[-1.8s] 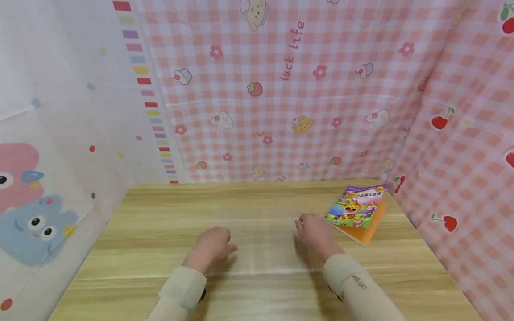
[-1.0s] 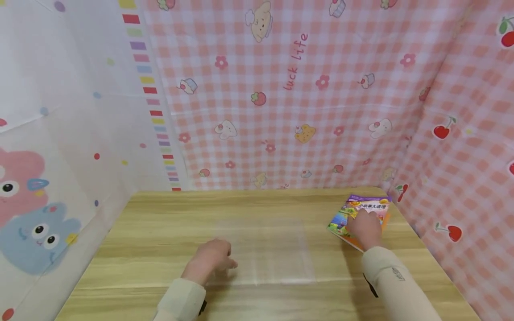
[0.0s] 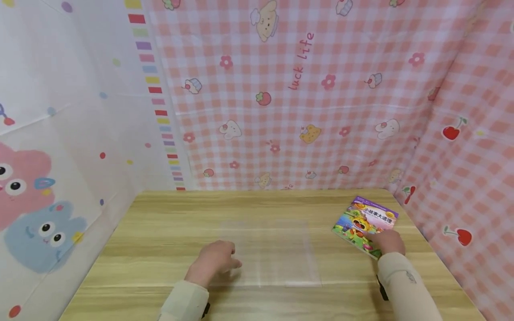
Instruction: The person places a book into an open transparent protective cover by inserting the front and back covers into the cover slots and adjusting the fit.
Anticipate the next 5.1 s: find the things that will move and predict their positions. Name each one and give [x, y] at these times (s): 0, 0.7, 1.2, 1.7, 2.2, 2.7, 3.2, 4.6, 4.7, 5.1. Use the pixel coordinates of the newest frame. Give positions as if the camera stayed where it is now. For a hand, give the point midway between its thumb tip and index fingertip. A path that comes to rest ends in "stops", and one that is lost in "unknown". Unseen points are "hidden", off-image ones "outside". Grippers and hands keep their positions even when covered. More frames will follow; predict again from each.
colorful children's book: [366, 225] [366, 224] [366, 222] [363, 226] [358, 217] [346, 210] [316, 214] [287, 243] stops
right hand: [368, 234] [377, 232] [375, 223] [377, 224] [369, 215] [358, 206] [329, 209] [296, 232] stops

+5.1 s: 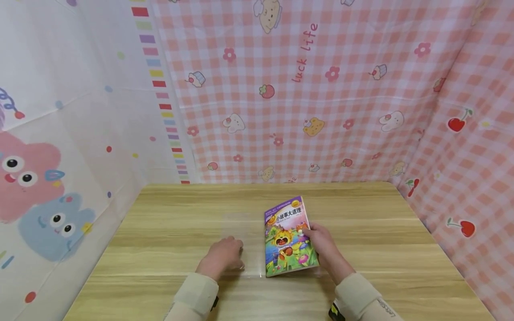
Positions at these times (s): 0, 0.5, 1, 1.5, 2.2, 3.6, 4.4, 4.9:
left hand: [241, 256] [241, 257] [257, 252] [267, 255] [267, 258] [259, 248] [255, 247] [247, 242]
right hand: [299, 226] [303, 232] [308, 228] [303, 227] [301, 226] [287, 213] [275, 218] [271, 221]

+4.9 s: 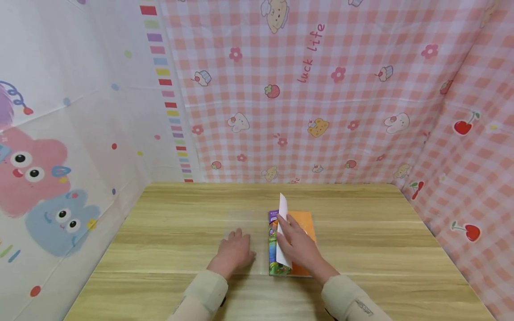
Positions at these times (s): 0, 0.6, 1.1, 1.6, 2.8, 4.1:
right hand: [275, 221] [270, 223] [266, 230] [266, 230] [264, 236] [262, 238]

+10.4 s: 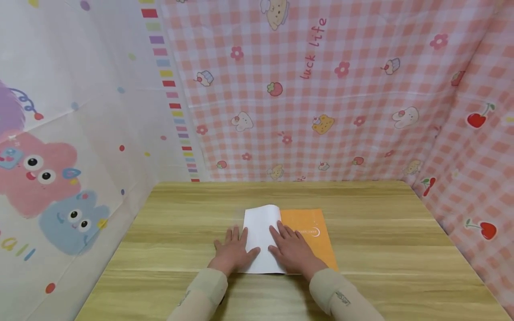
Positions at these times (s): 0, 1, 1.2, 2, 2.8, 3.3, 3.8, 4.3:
right hand: [269, 234] [269, 237] [268, 236] [267, 241] [270, 244] [272, 244] [271, 242] [278, 240]

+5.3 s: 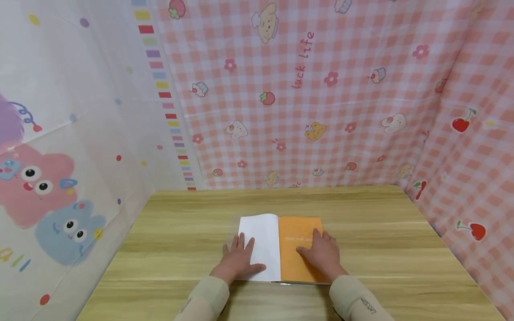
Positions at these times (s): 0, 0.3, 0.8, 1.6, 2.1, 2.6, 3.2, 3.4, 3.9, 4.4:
transparent plastic book cover: [236, 229] [236, 229] [236, 229] [236, 229] [236, 229] [236, 229] [236, 229] [236, 229] [268, 249] [304, 270]
right hand: [304, 236] [305, 236] [308, 232] [308, 232] [310, 227] [308, 229] [310, 226] [317, 220] [305, 212] [292, 211]

